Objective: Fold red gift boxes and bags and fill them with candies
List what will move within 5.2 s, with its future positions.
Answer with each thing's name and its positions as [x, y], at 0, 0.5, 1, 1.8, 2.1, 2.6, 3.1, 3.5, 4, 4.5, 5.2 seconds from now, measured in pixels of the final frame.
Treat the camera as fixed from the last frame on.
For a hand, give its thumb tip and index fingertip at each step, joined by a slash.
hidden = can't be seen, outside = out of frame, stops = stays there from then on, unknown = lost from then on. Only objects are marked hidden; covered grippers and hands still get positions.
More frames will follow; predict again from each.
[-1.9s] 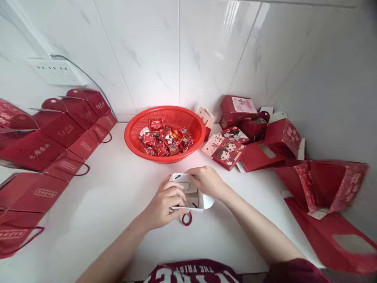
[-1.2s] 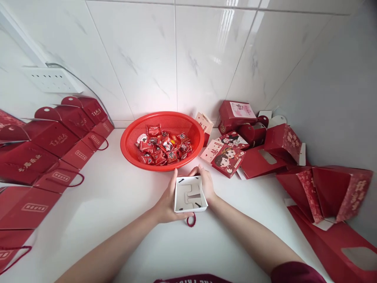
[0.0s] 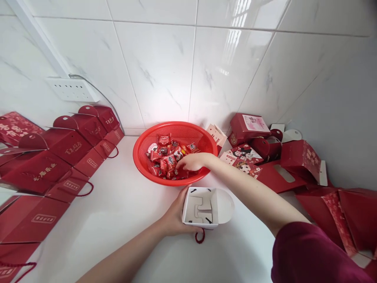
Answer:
red and white wrapped candy: hidden hidden hidden hidden [188, 159] [201, 178] [200, 216] [200, 221] stops
right hand: [188, 168]/[179, 172] [186, 163]/[181, 167] [188, 162]/[191, 160] [191, 158]/[193, 156] [189, 165]/[190, 162] [202, 178]/[198, 179] [202, 209]/[201, 211] [194, 198]/[195, 206] [177, 167]/[173, 166] [171, 164]/[171, 160] [176, 174]/[173, 169]

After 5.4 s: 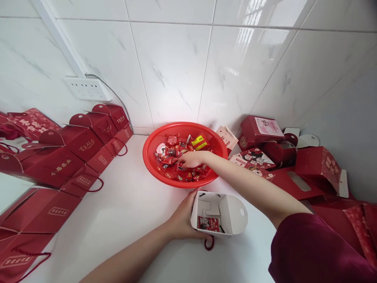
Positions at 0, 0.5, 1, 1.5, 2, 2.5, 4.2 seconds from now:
right hand: [181, 170]/[181, 167] [183, 171]/[185, 167] [183, 167]/[182, 165] [172, 168]/[171, 166] [172, 155]/[172, 150] unknown

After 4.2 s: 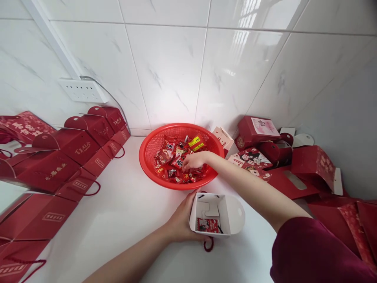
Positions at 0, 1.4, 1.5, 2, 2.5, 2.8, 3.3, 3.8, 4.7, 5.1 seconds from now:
small red gift box with white lining and cord handle: [210, 214] [209, 212] [209, 212] [212, 214] [240, 234] stops
red wrapped candy with black and white print: hidden [193, 165] [198, 164] [230, 180] [243, 216] [237, 202] [225, 206] [225, 204] [226, 201] [219, 214]
right hand: [183, 172]/[184, 171] [192, 177]/[185, 171] [194, 175]/[187, 169] [226, 196]/[226, 183] [257, 224]/[246, 224] [252, 221]/[235, 221] [233, 187]/[230, 193] [230, 188]/[230, 194] [232, 192]/[226, 193] [229, 211]/[223, 218]

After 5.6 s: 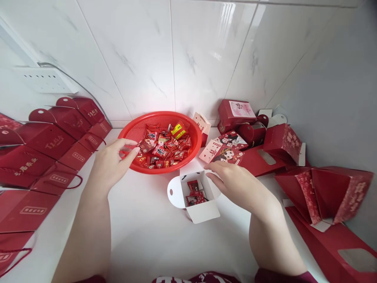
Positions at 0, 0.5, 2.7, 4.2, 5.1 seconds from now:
left hand: [139, 151]/[139, 147] [155, 127]/[155, 125] unknown
right hand: [211, 172]/[210, 177] [219, 175]/[213, 173] [217, 173]/[215, 174] [198, 184]/[206, 196] [213, 201]/[212, 174]

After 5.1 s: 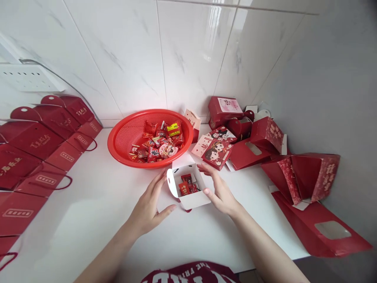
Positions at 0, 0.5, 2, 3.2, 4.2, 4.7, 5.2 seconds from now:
small red gift box with white lining and cord handle: [189, 187] [184, 195] [183, 201] [179, 199] [177, 198] [152, 196] [119, 194]
left hand: [173, 203]/[168, 173] [175, 207]/[165, 173] [178, 216]/[174, 188] [170, 203]/[172, 184] [173, 204]/[176, 182] [130, 188]/[146, 177] [103, 214]/[125, 193]
right hand: [204, 188]/[202, 164] [198, 192]/[197, 170] [191, 202]/[185, 193] [196, 186]/[195, 177] [189, 197]/[179, 182] [182, 213]/[177, 190] [187, 208]/[181, 194]

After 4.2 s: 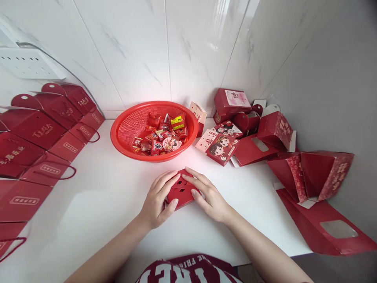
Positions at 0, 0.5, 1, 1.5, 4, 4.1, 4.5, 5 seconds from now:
small red gift box with white lining and cord handle: [180, 191] [154, 189] [121, 186] [119, 185] hidden hidden outside hidden
left hand: [176, 198]/[180, 175] [133, 180]/[149, 169] [106, 204]/[128, 185] [123, 180]/[121, 159] unknown
right hand: [193, 190]/[183, 176] [185, 207]/[180, 184] [190, 202]/[184, 188] stops

